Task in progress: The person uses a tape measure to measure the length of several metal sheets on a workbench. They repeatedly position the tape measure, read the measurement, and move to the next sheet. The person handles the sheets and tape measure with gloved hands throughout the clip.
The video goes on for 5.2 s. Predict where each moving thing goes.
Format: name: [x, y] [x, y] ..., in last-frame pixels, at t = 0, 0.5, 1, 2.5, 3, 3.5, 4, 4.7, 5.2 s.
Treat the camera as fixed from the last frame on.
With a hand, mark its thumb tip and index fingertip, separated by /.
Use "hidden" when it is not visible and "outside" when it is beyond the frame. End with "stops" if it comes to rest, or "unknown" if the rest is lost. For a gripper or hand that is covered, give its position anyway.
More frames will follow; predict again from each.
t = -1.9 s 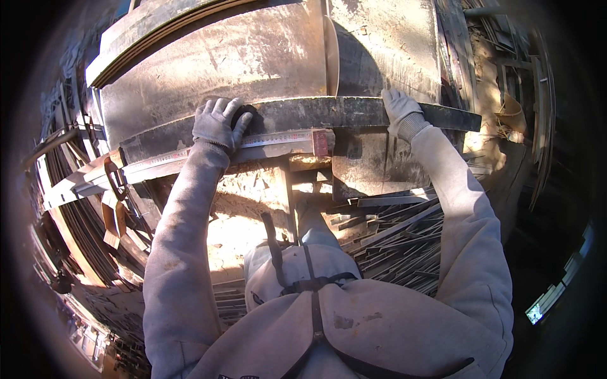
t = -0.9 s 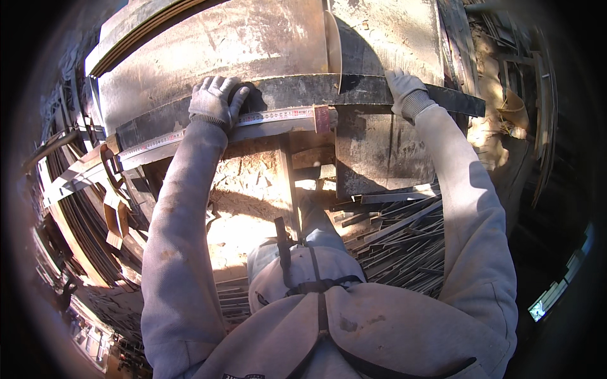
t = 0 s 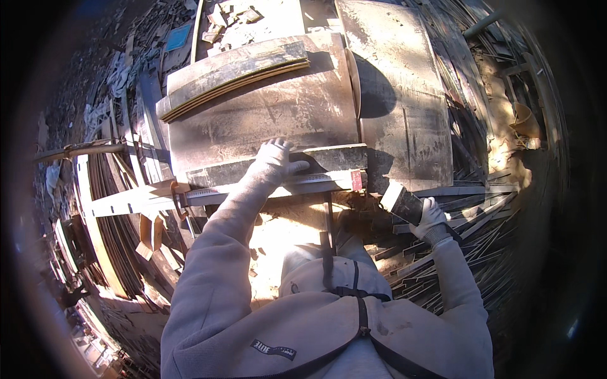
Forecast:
bundle of dark plywood strips: [277, 164] [285, 265] [254, 220] [310, 213] stops
bundle of dark plywood strips: [422, 216] [410, 249] [387, 250] [324, 261] [299, 266] [293, 264] [301, 265] [307, 262] [312, 233]
sliding saw table with ruler fence: [266, 118] [279, 212] [279, 212] [279, 212] [279, 212] [279, 212] [279, 212] [280, 211] [280, 163]
left hand: [306, 165]/[290, 147] [311, 231]/[294, 212] [271, 177]/[249, 151] [294, 268]/[285, 248] [286, 270]/[279, 255] [278, 269]/[272, 255] [270, 271]/[267, 255] [320, 265]/[316, 248] [321, 231]/[319, 217]
right hand: [411, 224]/[424, 201] [402, 259]/[412, 240] [374, 258]/[379, 237] [395, 251]/[389, 236] [372, 255]/[363, 239] [364, 252]/[357, 238] [361, 257]/[374, 244] [362, 254]/[374, 244] [349, 253]/[348, 264]

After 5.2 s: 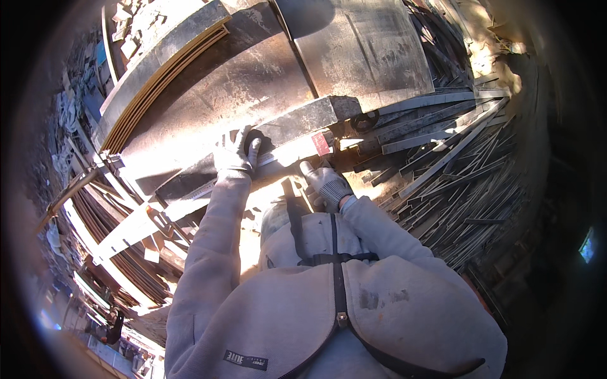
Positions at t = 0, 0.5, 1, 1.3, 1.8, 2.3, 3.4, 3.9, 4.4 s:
bundle of dark plywood strips: [247, 147] [252, 130] [248, 129] [249, 125] [243, 122] [241, 120] [245, 192] [163, 102] [148, 104]
sliding saw table with ruler fence: [218, 102] [213, 83] [214, 82] [217, 79] [214, 78] [217, 77] [214, 160] stops
left hand: [257, 142]/[249, 126] [257, 128]/[248, 116] [253, 125]/[246, 113] [251, 121]/[245, 110] [249, 114]/[244, 105] [250, 111]/[243, 101] [257, 205]/[245, 170] [178, 124]/[168, 77] [159, 116]/[163, 65]
right hand: [302, 164]/[311, 182] [288, 130]/[286, 153] [288, 128]/[285, 154] [287, 125]/[284, 153] [284, 119]/[283, 145] [285, 117]/[285, 141] [324, 150]/[333, 134] [254, 35]/[283, 31] [263, 103]/[261, 20]

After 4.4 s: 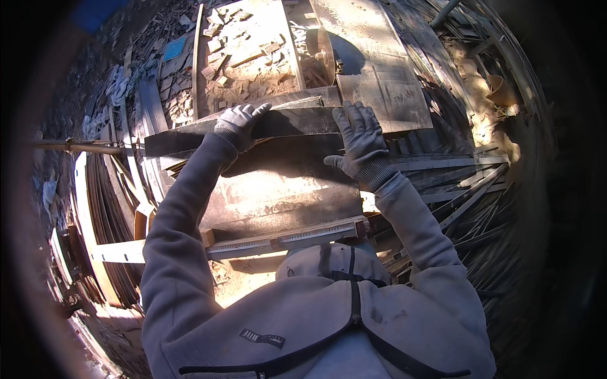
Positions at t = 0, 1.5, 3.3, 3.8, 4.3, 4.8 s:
bundle of dark plywood strips: [249, 126] [417, 73] [401, 151] [397, 149] [382, 133] [376, 126]
left hand: [253, 138]/[269, 105] [370, 179]/[342, 157] [414, 153]/[415, 138] [388, 121]/[385, 121] [367, 104]/[364, 115] [359, 101]/[356, 110]
right hand: [329, 160]/[343, 112] [427, 151]/[423, 124] [412, 259]/[438, 219] [421, 224]/[439, 196] [412, 197]/[426, 169] [409, 190]/[422, 162]

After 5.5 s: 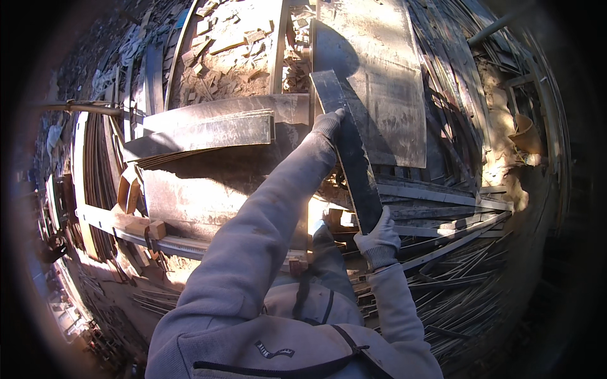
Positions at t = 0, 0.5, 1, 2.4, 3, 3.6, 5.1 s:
bundle of dark plywood strips: [350, 149] [346, 146] [337, 143] [365, 186] [352, 170] [351, 158] [346, 151]
left hand: [341, 110]/[342, 119] [340, 104]/[342, 116] [334, 100]/[329, 105] [381, 238]/[394, 234] [370, 219]/[384, 216] [345, 130]/[339, 129] [340, 119]/[334, 125]
right hand: [361, 234]/[389, 206] [353, 232]/[382, 206] [333, 218]/[364, 200] [372, 272]/[405, 249] [365, 253]/[388, 238] [363, 244]/[388, 228] [352, 236]/[377, 223]

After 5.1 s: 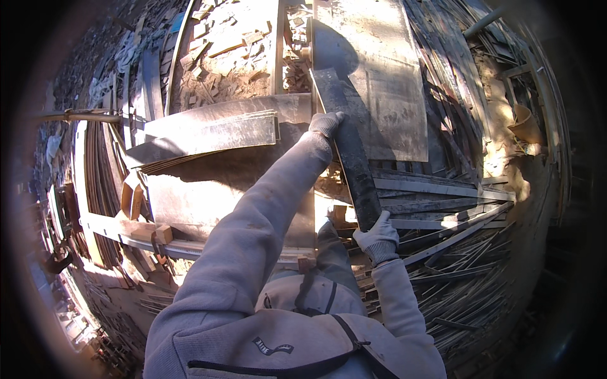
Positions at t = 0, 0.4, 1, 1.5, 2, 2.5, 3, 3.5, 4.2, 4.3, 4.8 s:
bundle of dark plywood strips: [202, 135] [202, 135] [202, 135] [202, 135] [202, 135] [194, 126] [193, 124] [194, 127] [264, 189] [281, 187] [322, 191]
bundle of dark plywood strips: [349, 148] [346, 146] [344, 146] [295, 208] [206, 211] stops
left hand: [341, 116]/[336, 123] [332, 122]/[335, 116] [345, 118]/[332, 120] [280, 202]/[281, 203] [202, 232]/[205, 231] [222, 270]/[225, 266] [221, 231]/[223, 224] [214, 176]/[223, 173] [250, 175]/[254, 174] [269, 178]/[274, 176] [315, 187]/[328, 187]
right hand: [359, 231]/[382, 218] [351, 228]/[376, 216] [338, 237]/[364, 222] [367, 273]/[380, 247] [252, 226]/[249, 188] [258, 130]/[243, 96] [261, 146]/[251, 111] [262, 142]/[262, 107] [331, 296]/[345, 255] [336, 302]/[355, 260] [340, 306]/[371, 268]

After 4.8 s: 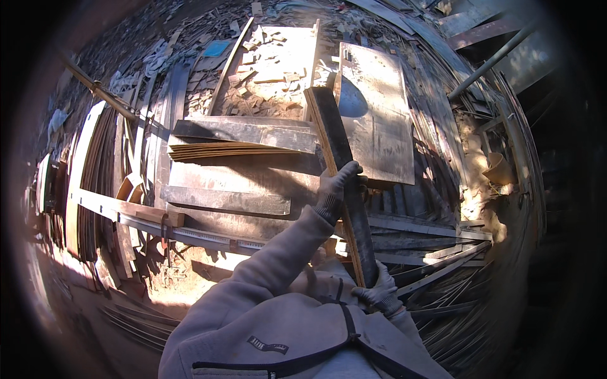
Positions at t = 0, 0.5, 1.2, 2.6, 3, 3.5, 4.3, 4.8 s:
bundle of dark plywood strips: [347, 182] [362, 188] [359, 181] [356, 171] [356, 171] [353, 171] [360, 150] [386, 175]
left hand: [354, 164]/[359, 170] [365, 164]/[370, 166] [350, 163]/[349, 162] [350, 149]/[350, 155] [351, 144]/[350, 154] [348, 144]/[348, 153] [364, 121]/[365, 125] [407, 185]/[413, 169]
right hand: [351, 292]/[376, 259] [360, 279]/[383, 263] [370, 246]/[388, 236] [367, 236]/[384, 228] [363, 234]/[382, 226] [356, 231]/[376, 224] [347, 226]/[366, 219] [382, 241]/[422, 209]

